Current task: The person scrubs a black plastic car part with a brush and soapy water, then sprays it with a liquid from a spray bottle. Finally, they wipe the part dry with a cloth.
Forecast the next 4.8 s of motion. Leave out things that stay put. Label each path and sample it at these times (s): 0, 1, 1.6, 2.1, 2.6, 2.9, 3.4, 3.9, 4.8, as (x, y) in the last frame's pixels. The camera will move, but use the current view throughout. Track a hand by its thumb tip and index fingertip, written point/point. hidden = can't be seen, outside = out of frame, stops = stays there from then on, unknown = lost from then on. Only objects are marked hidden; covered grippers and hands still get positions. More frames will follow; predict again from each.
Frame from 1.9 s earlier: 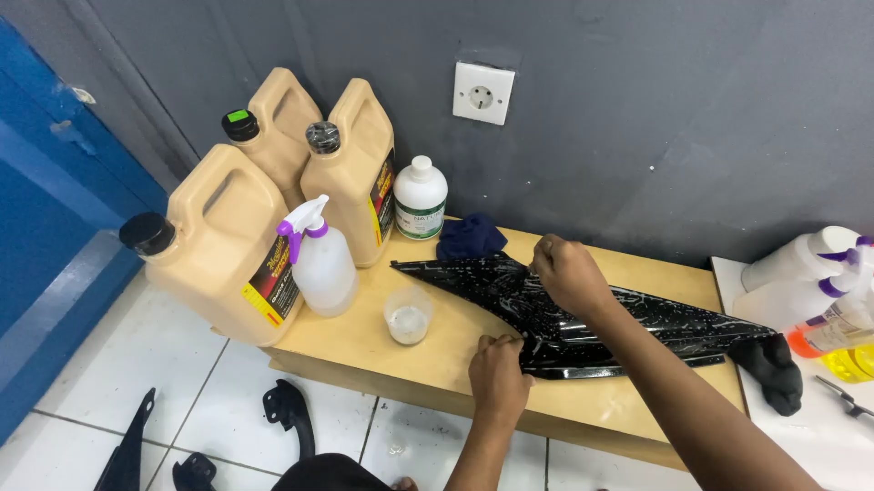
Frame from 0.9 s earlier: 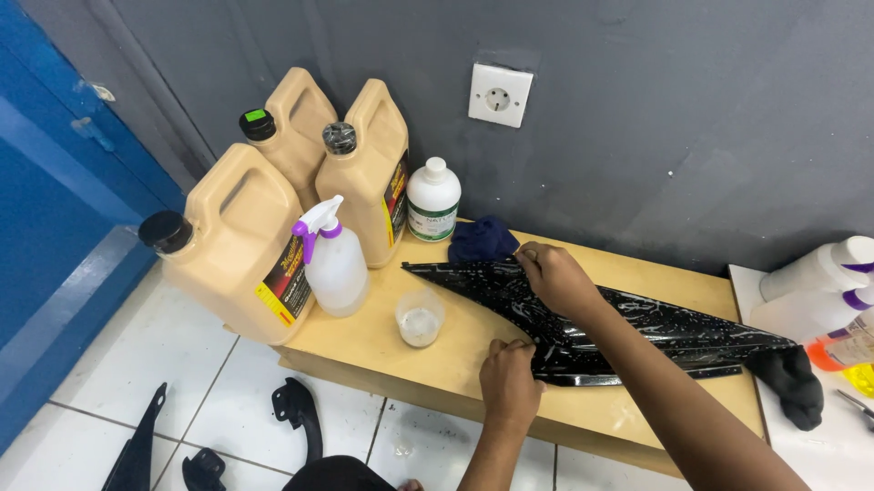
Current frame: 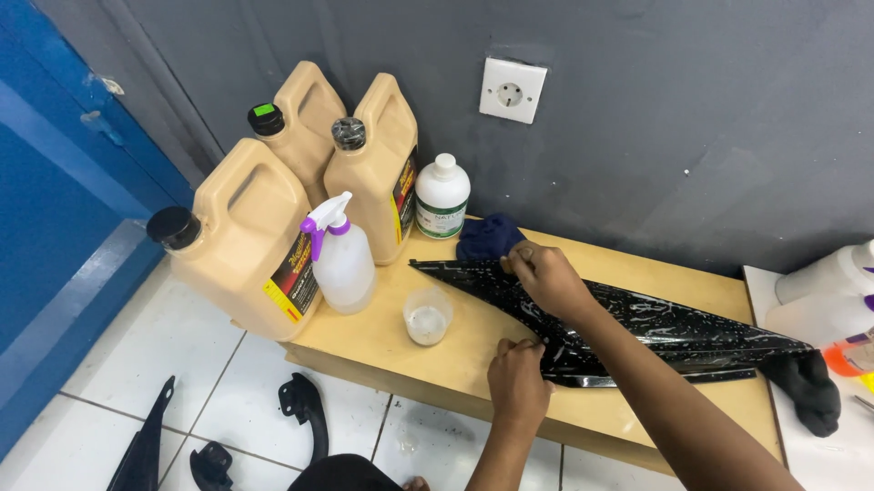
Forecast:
small wooden-handled brush: (508, 263) (495, 262) (490, 266) (503, 257) (468, 264) (461, 265) (450, 265) stops
left hand: (548, 387)/(541, 348) (543, 386)/(542, 353) (550, 389)/(540, 353) (549, 390)/(541, 350) (549, 390)/(538, 348) (547, 388)/(539, 347) (548, 388)/(542, 361) (553, 390)/(542, 362) (529, 389)/(532, 359)
right hand: (510, 256)/(517, 277) (508, 247)/(513, 277) (491, 259)/(497, 277) (506, 247)/(516, 267) (476, 250)/(487, 274) (489, 250)/(494, 262) (459, 250)/(461, 273) (464, 254)/(476, 269) (451, 257)/(458, 272)

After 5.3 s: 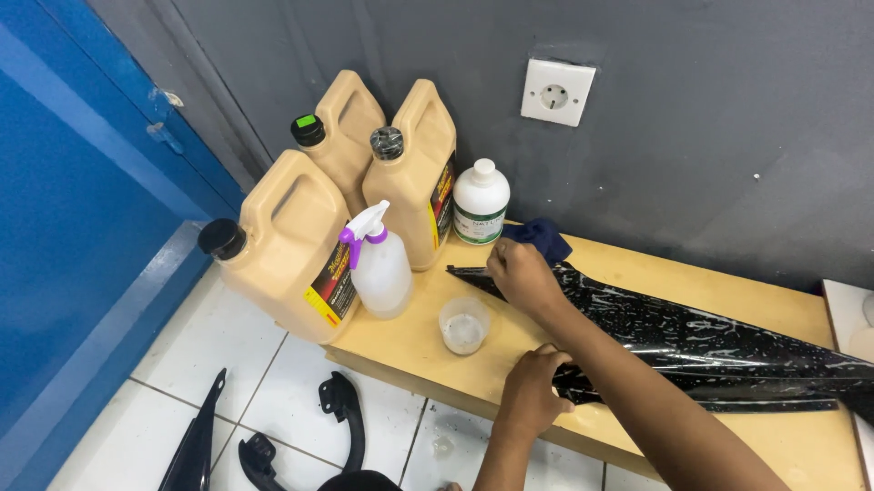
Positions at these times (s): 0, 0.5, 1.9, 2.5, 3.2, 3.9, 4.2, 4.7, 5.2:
small wooden-handled brush: (494, 265) (490, 276) (521, 283) (519, 277) (552, 279) (583, 283) (561, 281) (559, 299) (556, 288)
right hand: (495, 258)/(502, 275) (498, 261)/(511, 278) (528, 262)/(550, 280) (524, 261)/(525, 285) (556, 278)/(568, 294) (583, 271)/(591, 295) (558, 286)/(575, 302) (573, 285)/(584, 310) (554, 291)/(574, 304)

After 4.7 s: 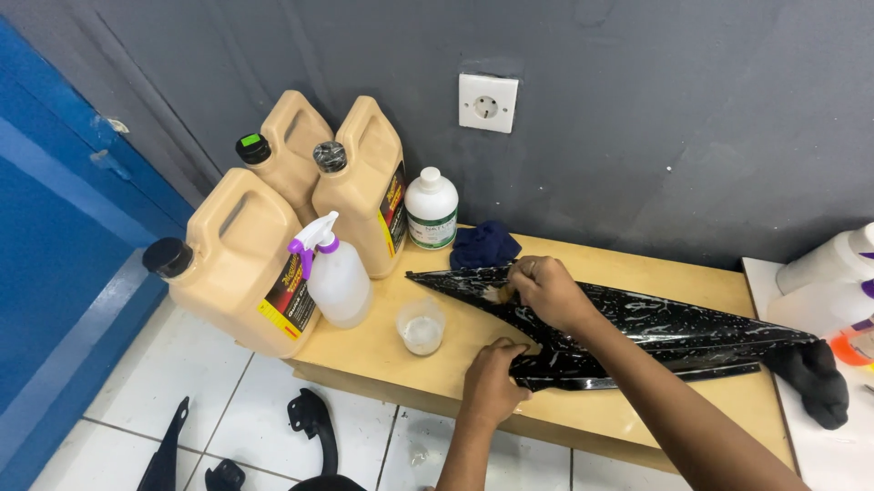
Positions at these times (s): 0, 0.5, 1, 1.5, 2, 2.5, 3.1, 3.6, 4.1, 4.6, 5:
small wooden-handled brush: (505, 291) (502, 281) (501, 293) (512, 283) (469, 286) (511, 286) (481, 287) (440, 284) (446, 278) (453, 290) (462, 294)
right hand: (517, 277)/(528, 299) (501, 283)/(519, 294) (511, 277)/(523, 301) (512, 284)/(532, 297) (477, 271)/(492, 301) (512, 290)/(522, 310) (481, 289)/(494, 303) (446, 283)/(439, 286) (443, 274)/(456, 290) (455, 288)/(467, 302) (465, 292)/(464, 300)

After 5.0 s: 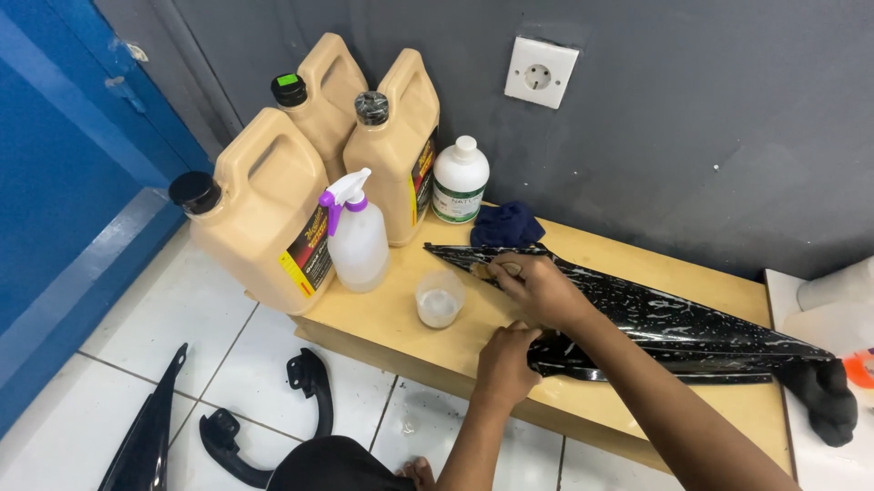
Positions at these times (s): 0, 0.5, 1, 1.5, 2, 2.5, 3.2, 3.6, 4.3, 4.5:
small wooden-handled brush: (489, 270) (524, 286) (537, 298) (552, 304) (563, 308) (573, 322) (576, 349) (579, 355) (565, 365) (546, 364)
left hand: (535, 375)/(540, 344) (532, 370)/(544, 353) (532, 374)/(542, 354) (542, 379)/(538, 336) (541, 379)/(533, 333) (545, 387)/(535, 335) (546, 388)/(531, 328) (544, 387)/(534, 337) stops
right hand: (493, 268)/(490, 277) (517, 288)/(529, 304) (531, 296)/(557, 315) (550, 302)/(553, 311) (571, 317)/(564, 314) (582, 334)/(577, 330) (577, 377)/(586, 378) (580, 360)/(583, 365) (567, 369)/(559, 366) (559, 375)/(554, 370)

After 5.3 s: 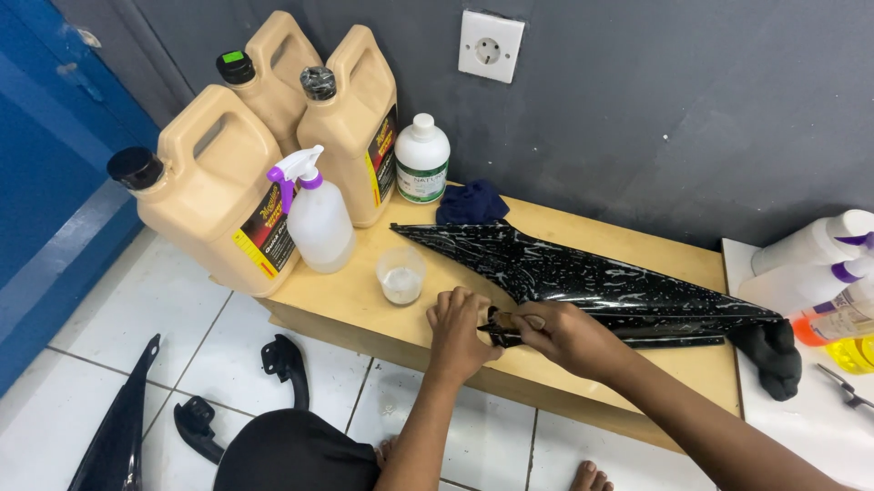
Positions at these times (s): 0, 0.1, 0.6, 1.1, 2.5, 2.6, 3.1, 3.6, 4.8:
small wooden-handled brush: (508, 321) (505, 316) (506, 318) (506, 319) (519, 326) (523, 327) (552, 328) (570, 325) (637, 328)
right hand: (517, 325)/(512, 324) (514, 324)/(508, 321) (518, 325)/(510, 324) (513, 330)/(510, 328) (526, 330)/(520, 326) (533, 329)/(527, 327) (563, 331)/(565, 339) (584, 321)/(578, 325) (637, 313)/(634, 326)

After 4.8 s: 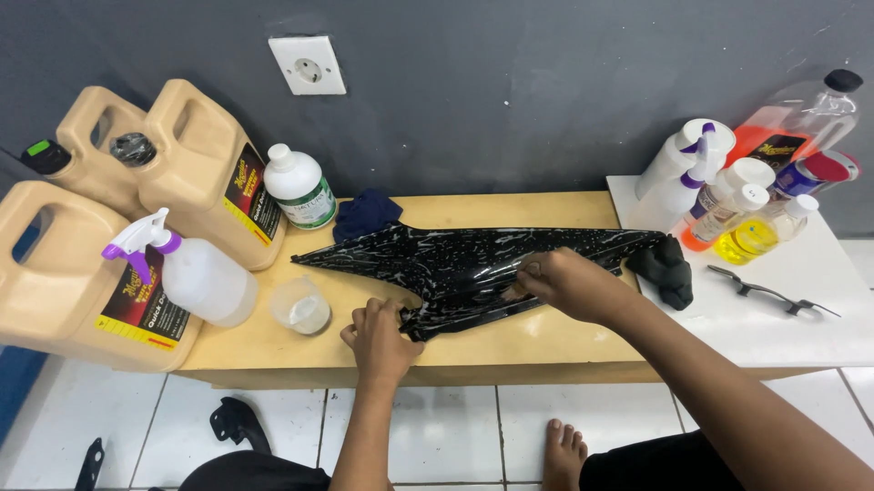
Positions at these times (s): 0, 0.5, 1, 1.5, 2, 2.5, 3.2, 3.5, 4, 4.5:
small wooden-handled brush: (519, 288) (505, 295) (565, 270) (547, 279) (573, 264) (608, 262) (585, 272) (614, 264) (604, 261) (616, 264)
right hand: (513, 275)/(518, 287) (503, 303)/(504, 304) (562, 268)/(566, 277) (550, 266)/(555, 284) (569, 266)/(574, 280) (606, 246)/(606, 271) (593, 256)/(586, 268) (620, 251)/(616, 271) (606, 260)/(609, 280) (621, 247)/(622, 265)

